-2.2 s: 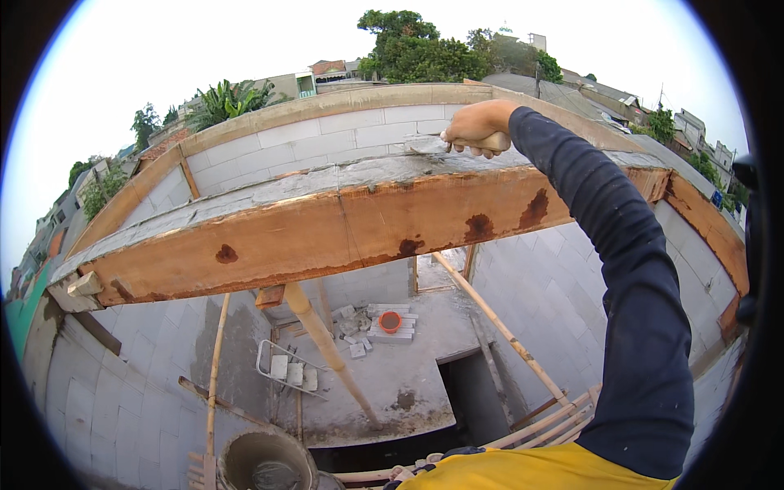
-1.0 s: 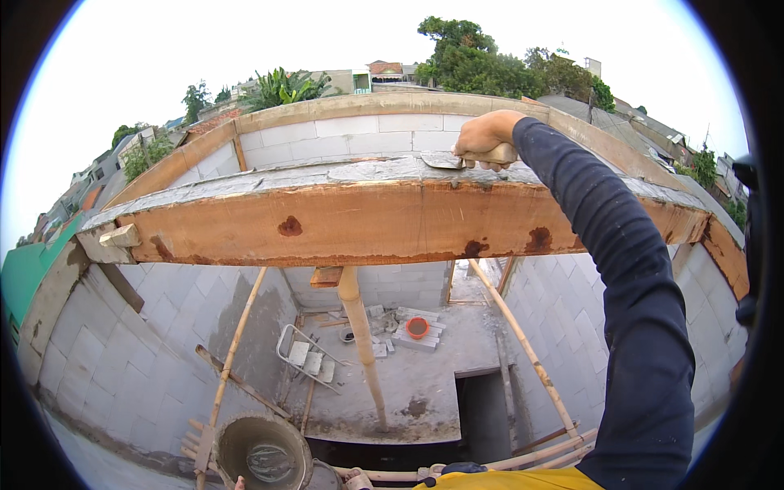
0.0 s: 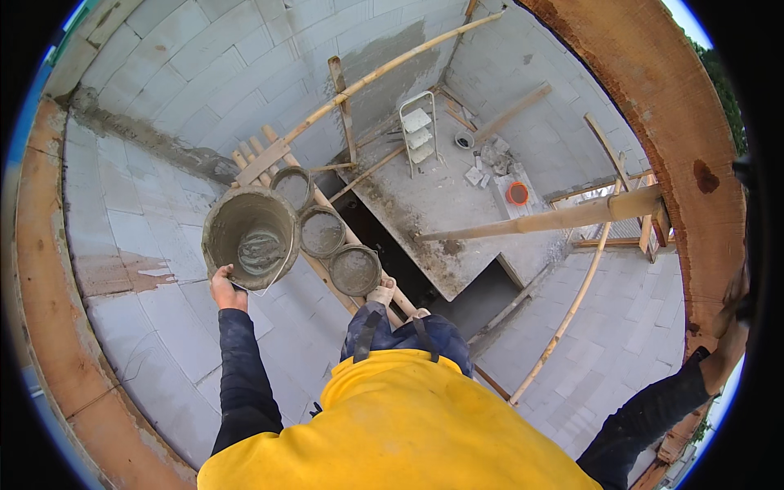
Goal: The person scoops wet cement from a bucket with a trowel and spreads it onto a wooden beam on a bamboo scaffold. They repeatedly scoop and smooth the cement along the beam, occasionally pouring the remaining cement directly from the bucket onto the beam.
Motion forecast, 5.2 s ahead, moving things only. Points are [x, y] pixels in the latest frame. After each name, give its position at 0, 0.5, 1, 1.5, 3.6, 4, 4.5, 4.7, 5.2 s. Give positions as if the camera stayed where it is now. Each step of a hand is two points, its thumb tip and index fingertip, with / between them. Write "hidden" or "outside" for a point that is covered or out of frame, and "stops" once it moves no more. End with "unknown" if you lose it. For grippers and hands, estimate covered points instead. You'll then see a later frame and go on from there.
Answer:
wooden-handled trowel: [590, 224] [459, 278] [470, 356] [414, 398] [460, 332] [412, 268] [464, 213] [438, 190] [347, 134]
cement-stained bucket with wire handle: [251, 239] [347, 258] [450, 307] [423, 369] stops
green cement-stained bucket with wire handle: [355, 271] [355, 271] [355, 271] [355, 271] [363, 269] [407, 292] [444, 286] [414, 265] [309, 230]
left hand: [229, 265]/[227, 261] [316, 285]/[313, 270] [463, 285]/[469, 262] [348, 239]/[350, 228] [365, 291]/[357, 284] [418, 293]/[401, 288] [465, 252]/[447, 276] [440, 229]/[432, 253] [337, 172]/[326, 202]
right hand: [745, 258]/[744, 250] [452, 280]/[439, 289] [456, 344]/[452, 348] [415, 383]/[411, 383] [453, 348]/[453, 351] [406, 302]/[405, 294] [449, 258]/[450, 263] [437, 232]/[435, 242] [360, 197]/[361, 196]

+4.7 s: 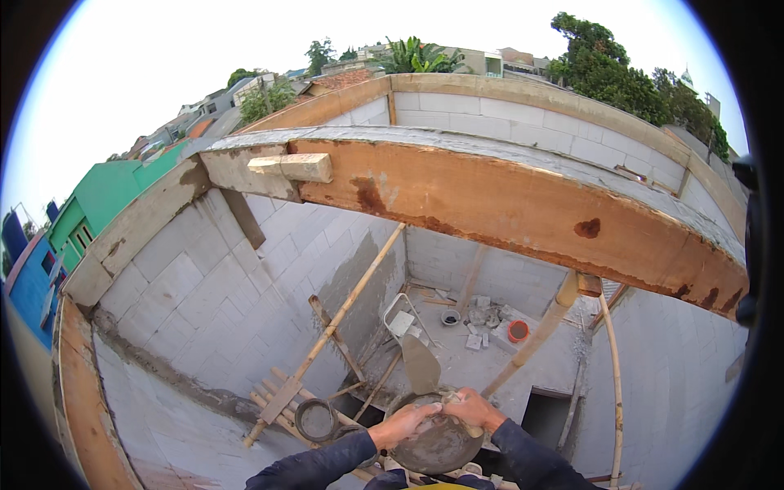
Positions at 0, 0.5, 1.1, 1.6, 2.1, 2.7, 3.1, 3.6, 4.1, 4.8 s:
wooden-handled trowel: [429, 380] [349, 369] [266, 347] hidden hidden hidden hidden hidden hidden hidden
green cement-stained bucket with wire handle: [434, 435] [349, 436] [310, 484] outside outside hidden hidden hidden hidden hidden
left hand: [439, 404]/[443, 422] [353, 396]/[352, 417] [228, 447]/[255, 456] unknown
right hand: [441, 407]/[445, 414] [375, 407]/[375, 406] [290, 379]/[279, 382] [267, 469]/[247, 476] [258, 481]/outside outside unknown

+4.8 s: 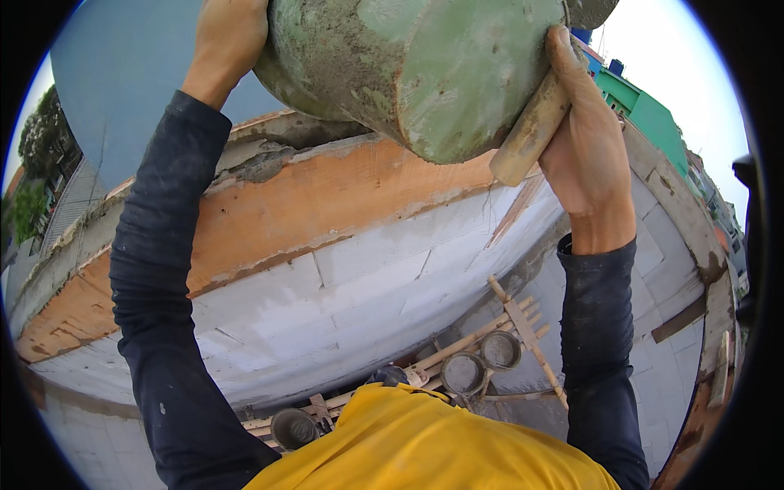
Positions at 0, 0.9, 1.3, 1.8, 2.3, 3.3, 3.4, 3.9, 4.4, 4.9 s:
wooden-handled trowel: [548, 104] [586, 120] [591, 110] [588, 110] [586, 103] [580, 98] [580, 98] [562, 105] [515, 77] [510, 78]
green cement-stained bucket with wire handle: [410, 64] [461, 70] [487, 55] [492, 57] [482, 50] [480, 42] [478, 46] [442, 48] [369, 53] [355, 50]
left hand: outside outside outside outside outside outside outside outside outside/[263, 2] outside/[243, 4]
right hand: [569, 43]/[526, 21] [607, 64]/[567, 44] [606, 59]/[572, 49] [602, 55]/[577, 51] [590, 31]/[567, 33] [576, 35]/[550, 44] [586, 38]/[558, 41] [568, 40]/[533, 37] outside/[469, 9] [485, 2]/[468, 12]

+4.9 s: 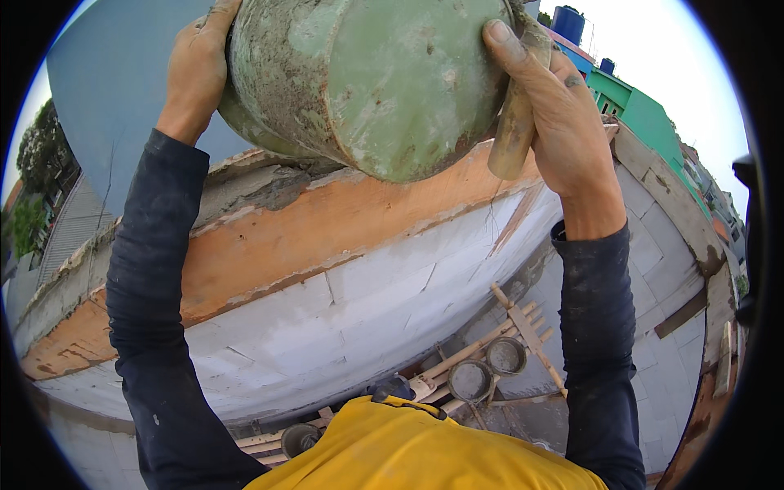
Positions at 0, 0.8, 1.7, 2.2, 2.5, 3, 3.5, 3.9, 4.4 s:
wooden-handled trowel: [517, 108] [584, 303] [576, 323] [589, 320] [575, 308] [539, 302] [486, 310] [488, 99] [336, 113]
green cement-stained bucket with wire handle: [368, 78] [525, 243] [537, 317] [548, 304] [536, 297] [497, 296] [396, 365] [318, 420] [310, 424]
left hand: [231, 2]/[249, 26] [527, 248]/[509, 241] [466, 317]/[462, 308] [442, 288]/[443, 273] [441, 287]/[441, 271] [483, 316]/[478, 315] [391, 393]/[379, 388] [324, 448]/[302, 443] [320, 454]/[296, 451]
right hand: [497, 38]/[475, 41] [602, 298]/[564, 284] [555, 328]/[558, 330] [572, 319]/[577, 319] [562, 307]/[566, 307] [525, 304]/[529, 297] [501, 327]/[499, 325] [526, 116]/[516, 130] [410, 129]/[432, 112]

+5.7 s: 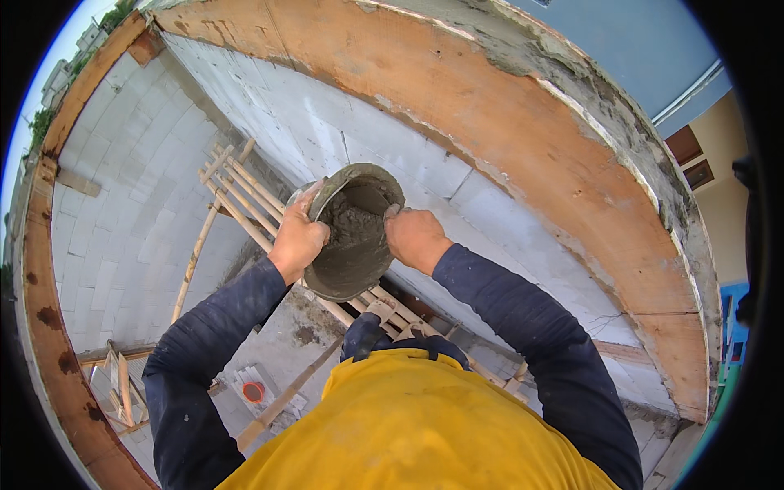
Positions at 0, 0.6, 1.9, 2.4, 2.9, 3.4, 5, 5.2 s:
wooden-handled trowel: [374, 203] [369, 269] [630, 40] [633, 143] [604, 106] [594, 105] [415, 215] [388, 212]
green cement-stained bucket with wire handle: [349, 233] [339, 246] [324, 242] [333, 232] [335, 232] [331, 240] [373, 230] [372, 228]
left hand: [323, 231]/[330, 188] [294, 248]/[302, 207] [277, 261]/[275, 226] [286, 248]/[284, 213] [292, 250]/[290, 213] [291, 257]/[287, 223] [324, 245]/[329, 200] [324, 240]/[324, 193]
right hand: [396, 233]/[400, 224] [381, 282]/[398, 280] [673, 127]/[687, 118] [680, 171]/[679, 190] [669, 135]/[669, 174] [648, 116]/[656, 146] [466, 270]/[458, 228] [432, 253]/[413, 214]

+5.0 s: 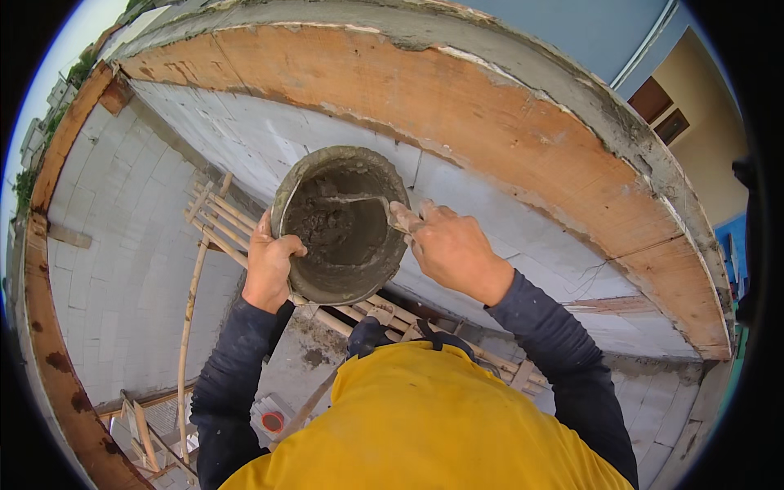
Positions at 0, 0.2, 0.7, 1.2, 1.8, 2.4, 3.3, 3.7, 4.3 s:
wooden-handled trowel: [374, 202] [352, 206] [360, 253] [365, 232] outside outside [563, 84] [670, 201] [396, 195]
green cement-stained bucket with wire handle: [341, 225] [339, 223] [340, 238] [317, 232] [283, 234] [282, 233] [297, 231] [312, 238] [383, 228]
left hand: [298, 247]/[296, 205] [296, 241]/[290, 199] [302, 252]/[305, 205] [265, 252]/[261, 211] [246, 264]/[238, 229] [249, 261]/[243, 228] [258, 254]/[250, 222] [268, 257]/[264, 223] [324, 236]/[331, 190]
right hand: [432, 244]/[416, 207] [400, 238]/[375, 205] [375, 260]/[387, 266] [392, 230]/[394, 243] [454, 7]/[494, 6] outside [614, 89]/[603, 98] [706, 215]/[702, 226] [429, 262]/[414, 216]

